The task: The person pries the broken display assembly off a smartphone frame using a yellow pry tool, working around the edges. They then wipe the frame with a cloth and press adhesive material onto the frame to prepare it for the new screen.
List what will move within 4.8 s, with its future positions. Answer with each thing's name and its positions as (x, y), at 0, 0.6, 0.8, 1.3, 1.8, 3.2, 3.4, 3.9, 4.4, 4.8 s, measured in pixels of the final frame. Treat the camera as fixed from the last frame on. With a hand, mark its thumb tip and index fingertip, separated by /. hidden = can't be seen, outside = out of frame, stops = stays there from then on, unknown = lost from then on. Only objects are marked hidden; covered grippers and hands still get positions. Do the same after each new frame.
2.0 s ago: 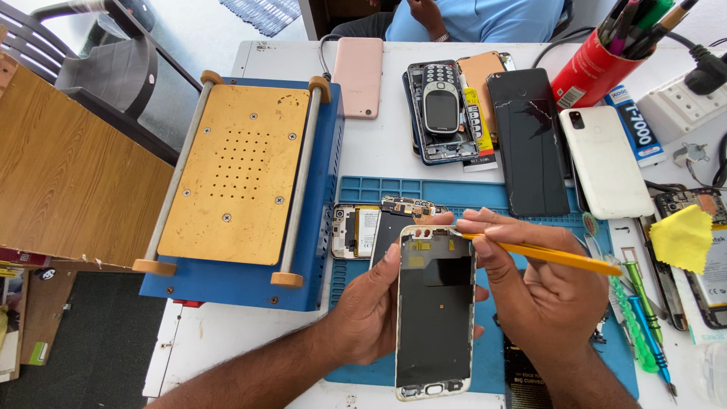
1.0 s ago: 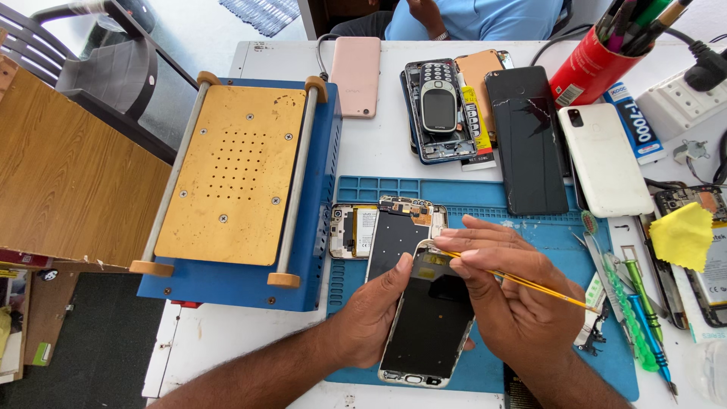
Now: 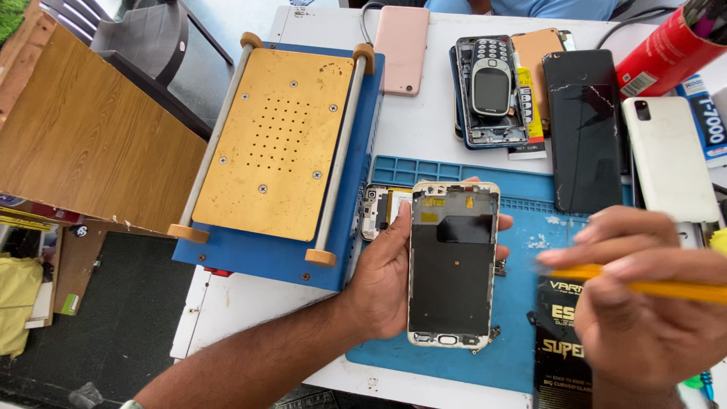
phone frame with dark inner plate: (452, 265) (463, 273) (464, 273) (434, 253) (444, 264) (450, 303) (497, 384) (629, 330) (524, 313) (409, 362)
yellow tweezers (pry tool): (642, 284) (642, 237) (627, 233) outside outside (666, 404) (636, 366) stops
left hand: (401, 199)/(470, 187) (412, 220)/(476, 198) (417, 217)/(483, 205) (387, 208)/(450, 169) (395, 212)/(461, 170) (402, 265)/(484, 211) outside/(521, 321) (421, 405)/(424, 347) (383, 398)/(392, 359) (383, 379)/(388, 348)
right hand: (584, 265)/(599, 267) (553, 220)/(585, 207) (541, 225)/(566, 212) outside (605, 365)/(615, 323) (583, 359)/(599, 339) (538, 388)/(548, 352) (602, 348)/(629, 326) (544, 337)/(553, 329) (455, 380)/(454, 316)

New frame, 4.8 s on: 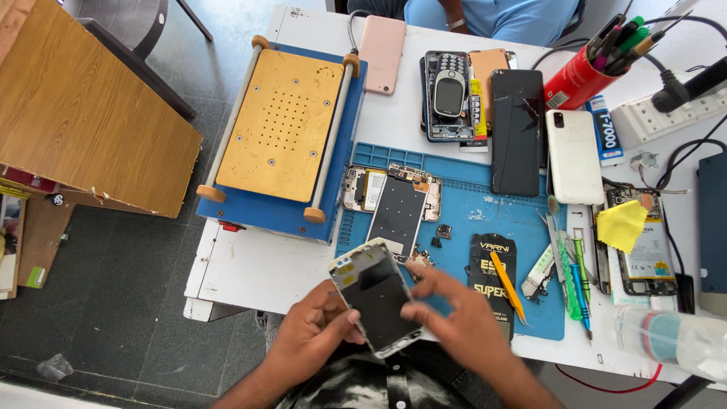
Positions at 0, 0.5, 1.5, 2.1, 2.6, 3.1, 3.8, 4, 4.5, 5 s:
phone frame with dark inner plate: (376, 298) (329, 314) (394, 218) (391, 210) stops
white phone display assembly: (399, 212) (397, 215) (508, 303) (463, 305) (456, 324) (453, 323) (447, 316) (444, 317) (441, 319) (388, 302)
green toothbrush: (565, 259) (565, 259) (565, 259) (565, 259) (565, 259) (565, 259) (565, 259) (565, 259) (565, 259) (563, 241)
left hand: (356, 313)/(360, 293) (302, 321)/(311, 295) (386, 205)/(382, 179) (433, 272)/(426, 267) (417, 280)/(426, 296) (413, 281)/(423, 299) (418, 283)/(430, 264) (414, 287)/(430, 263) (416, 284)/(433, 269) (385, 264)/(394, 251)
right hand: (409, 312)/(411, 268) (409, 224)/(437, 195) (530, 324)/(568, 279) (490, 328)/(521, 284) (484, 336)/(499, 287) (482, 338)/(496, 299) (480, 337)/(495, 306) (478, 338)/(492, 306) (475, 337)/(491, 303) (547, 271)/(550, 257)

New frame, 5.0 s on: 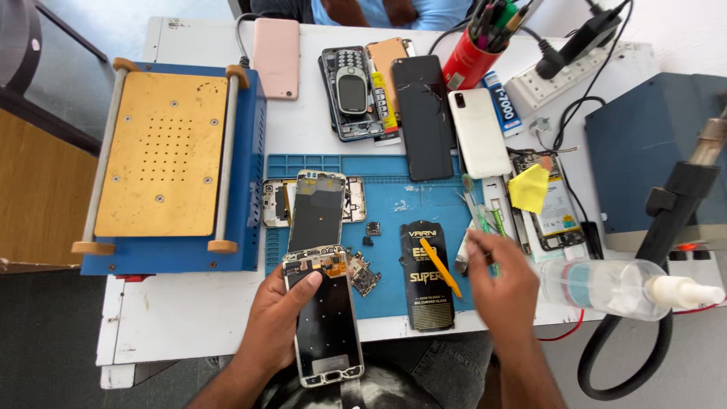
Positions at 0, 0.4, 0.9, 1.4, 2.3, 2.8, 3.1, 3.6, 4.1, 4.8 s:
white phone display assembly: (324, 316) (363, 274) (357, 277) (359, 276) (354, 281) (357, 280) (355, 284) (356, 286) (355, 279) (323, 275)
green toothbrush: (477, 218) (505, 201) (452, 250) (446, 249) (437, 250) (474, 246) (467, 245) (452, 248) (427, 250) (477, 292)
left hand: (316, 277)/(326, 260) (369, 241)/(379, 235) (361, 255)/(379, 234) (364, 255)/(379, 233) (362, 254)/(374, 240) (360, 258)/(370, 250) (357, 254)/(366, 250) (359, 258)/(367, 256) (362, 256)/(363, 258) (341, 230)/(384, 241)
right hand: (472, 247)/(473, 233) (508, 218)/(514, 218) (458, 261)/(463, 244) (455, 256)/(452, 239) (452, 256)/(446, 240) (487, 257)/(489, 248) (472, 259)/(481, 247) (456, 258)/(464, 243) (438, 257)/(438, 243) (485, 292)/(480, 267)

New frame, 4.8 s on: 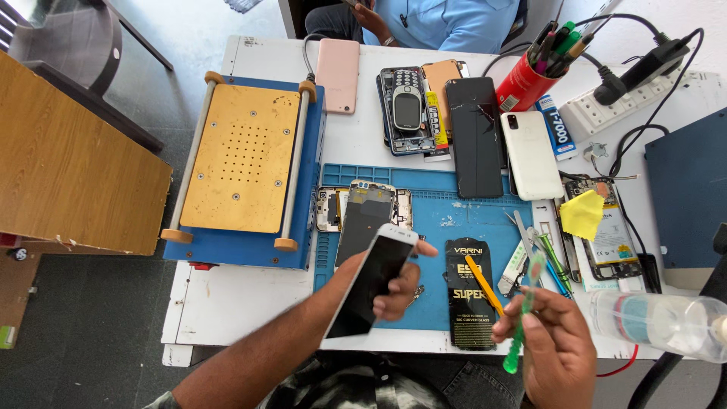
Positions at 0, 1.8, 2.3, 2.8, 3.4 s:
white phone display assembly: (371, 282) (360, 288) (358, 288) (371, 277) (403, 277)
left hand: (393, 240)/(433, 254) (385, 240)/(435, 272) (380, 236)/(431, 270) (399, 233)/(432, 261) (416, 244)/(434, 248)

